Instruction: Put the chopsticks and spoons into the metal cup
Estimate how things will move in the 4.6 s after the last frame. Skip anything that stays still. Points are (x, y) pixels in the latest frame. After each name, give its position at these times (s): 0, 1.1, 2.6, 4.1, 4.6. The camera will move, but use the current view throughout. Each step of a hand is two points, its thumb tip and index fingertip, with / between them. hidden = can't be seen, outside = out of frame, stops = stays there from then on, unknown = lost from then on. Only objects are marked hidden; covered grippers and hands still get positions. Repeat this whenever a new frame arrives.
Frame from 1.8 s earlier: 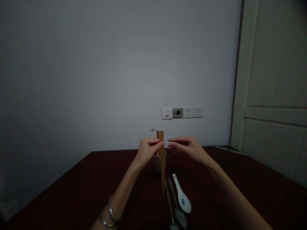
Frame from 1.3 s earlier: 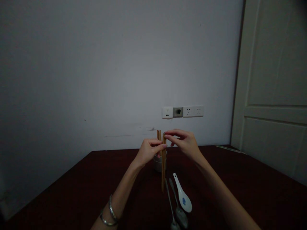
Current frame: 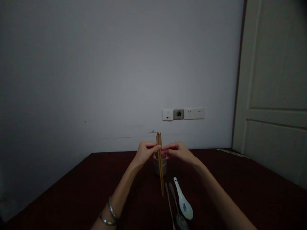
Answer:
pair of wooden chopsticks: (161, 167) (159, 167) (164, 141) (164, 147) (163, 147)
left hand: (162, 146)/(162, 152) (160, 145)/(160, 149) (137, 156)/(140, 160) stops
right hand: (165, 152)/(161, 151) (158, 156)/(155, 157) (163, 138)/(163, 140) (163, 146)/(163, 148) (167, 143)/(168, 148)

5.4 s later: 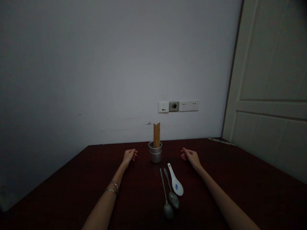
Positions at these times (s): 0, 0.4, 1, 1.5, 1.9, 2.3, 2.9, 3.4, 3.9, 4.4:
long metal spoon with small round bowl: (165, 195) (165, 195) (165, 195) (165, 195) (165, 195) (165, 195) (161, 182) (150, 140) (151, 129) (151, 136)
left hand: (136, 149)/(137, 153) (136, 150)/(137, 154) (138, 155)/(139, 160) (151, 179)/(154, 176) (163, 193)/(165, 192) (164, 194)/(165, 194) (160, 183)/(162, 182) (151, 139)/(151, 139) (152, 125)/(151, 125) (152, 133)/(152, 133)

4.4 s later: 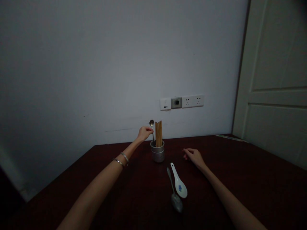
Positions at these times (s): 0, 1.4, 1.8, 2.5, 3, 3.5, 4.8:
left hand: (153, 132)/(154, 132) (155, 139)/(155, 140) (156, 139)/(155, 140) (155, 140)/(155, 139) (155, 140)/(155, 139) (153, 138)/(155, 140) (143, 149)/(146, 154)
right hand: (184, 149)/(183, 153) (184, 150)/(183, 154) (184, 150)/(183, 153) (184, 150)/(183, 154) (184, 151)/(183, 153) (184, 151)/(182, 153) (171, 160)/(170, 160)

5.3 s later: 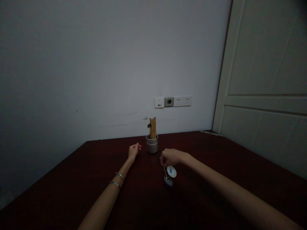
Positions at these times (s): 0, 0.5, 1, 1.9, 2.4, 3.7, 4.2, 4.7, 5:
metal spoon with large oval bowl: (166, 175) (166, 175) (166, 174) (165, 174) (166, 174) (161, 134) (160, 141) (156, 145) (154, 147)
left hand: (139, 142)/(141, 147) (139, 142)/(141, 147) (139, 142)/(141, 147) (139, 142)/(141, 147) (139, 142)/(142, 147) (139, 142)/(141, 147) (139, 142)/(141, 147) (146, 137)/(146, 140) (154, 143)/(155, 145)
right hand: (166, 166)/(163, 167) (167, 166)/(163, 167) (166, 163)/(167, 165) (166, 165)/(167, 167) (165, 167)/(166, 169) (159, 136)/(160, 137) (159, 141)/(159, 143) (155, 146)/(156, 147) (154, 147)/(155, 149)

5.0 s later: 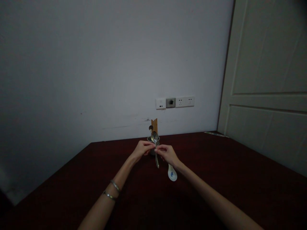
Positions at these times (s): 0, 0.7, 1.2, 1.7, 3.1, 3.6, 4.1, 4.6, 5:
metal spoon with large oval bowl: (155, 149) (146, 134) (147, 129) (148, 134) stops
left hand: (155, 145)/(156, 147) (146, 132)/(145, 134) (147, 126)/(146, 128) (149, 133)/(148, 134) (151, 137)/(150, 137) (152, 136)/(150, 137) (144, 137)/(141, 134) (136, 142)/(137, 143) (138, 144)/(139, 145)
right hand: (155, 150)/(156, 151) (174, 138)/(171, 141) (186, 141)/(185, 143) (182, 143)/(182, 146) (181, 143)/(180, 146) (181, 144)/(180, 147) (181, 145)/(179, 146) (176, 148)/(176, 149) (166, 154)/(165, 155)

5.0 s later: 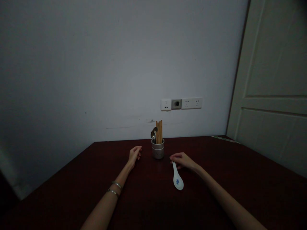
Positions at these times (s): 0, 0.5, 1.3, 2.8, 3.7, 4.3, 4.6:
white ceramic spoon with blue pattern: (177, 176) (177, 176) (172, 161) (162, 143) (156, 154) (150, 133) (151, 135)
left hand: (141, 147)/(142, 147) (142, 147)/(142, 149) (141, 148)/(143, 150) (153, 145)/(154, 149) (154, 140)/(154, 142) (148, 124)/(147, 125) (148, 127)/(147, 128)
right hand: (171, 158)/(170, 159) (172, 159)/(171, 160) (174, 148)/(174, 147) (173, 139)/(175, 139) (159, 165)/(158, 167) (180, 154)/(178, 154) (181, 154)/(178, 153)

